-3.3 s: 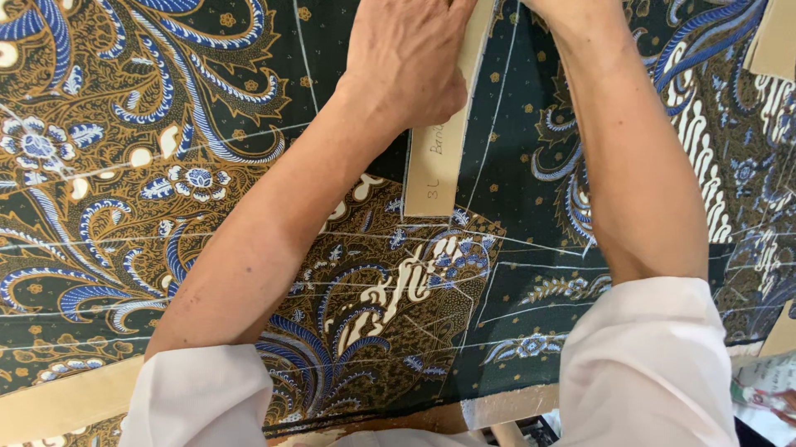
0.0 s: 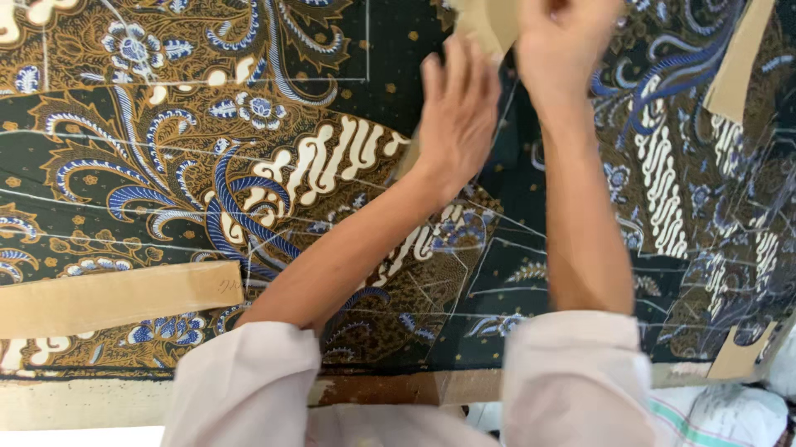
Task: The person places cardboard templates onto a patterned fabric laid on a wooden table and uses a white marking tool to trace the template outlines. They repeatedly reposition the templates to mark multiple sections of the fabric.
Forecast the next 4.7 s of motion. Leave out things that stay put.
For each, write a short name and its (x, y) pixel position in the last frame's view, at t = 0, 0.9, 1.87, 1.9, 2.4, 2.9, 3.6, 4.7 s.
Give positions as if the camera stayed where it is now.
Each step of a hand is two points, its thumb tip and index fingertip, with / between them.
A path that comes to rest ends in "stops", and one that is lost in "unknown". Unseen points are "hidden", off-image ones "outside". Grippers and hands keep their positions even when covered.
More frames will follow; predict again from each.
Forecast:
short cardboard strip template: (485, 22) (489, 237) (251, 313) (245, 314) (111, 283) (18, 218) hidden hidden
long curved cardboard strip template: (114, 299) (103, 321) outside outside outside outside hidden hidden
left hand: (476, 111)/(485, 58) (197, 322)/(173, 270) outside/(242, 446) outside outside outside outside outside
right hand: outside/(556, 1) (486, 375)/(480, 366) outside outside outside outside unknown

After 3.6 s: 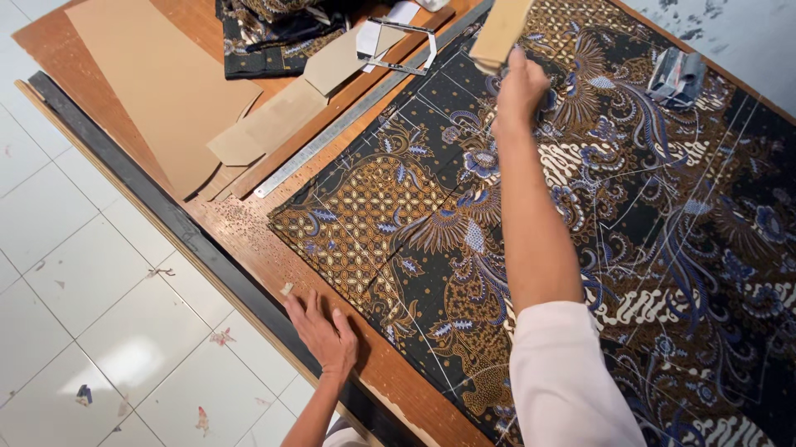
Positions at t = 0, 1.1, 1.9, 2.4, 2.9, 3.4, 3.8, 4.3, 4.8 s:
left hand: (338, 310)/(311, 292) outside outside outside outside outside outside outside outside
right hand: (508, 62)/(497, 65) outside outside outside outside outside outside outside outside

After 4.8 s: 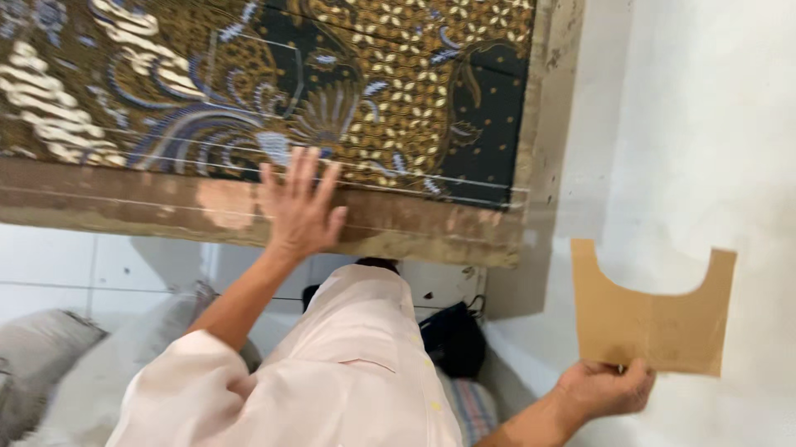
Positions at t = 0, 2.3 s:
U-notched cardboard template: (652, 325) outside
left hand: (342, 208)/(334, 165) outside
right hand: (639, 360)/(634, 350) outside

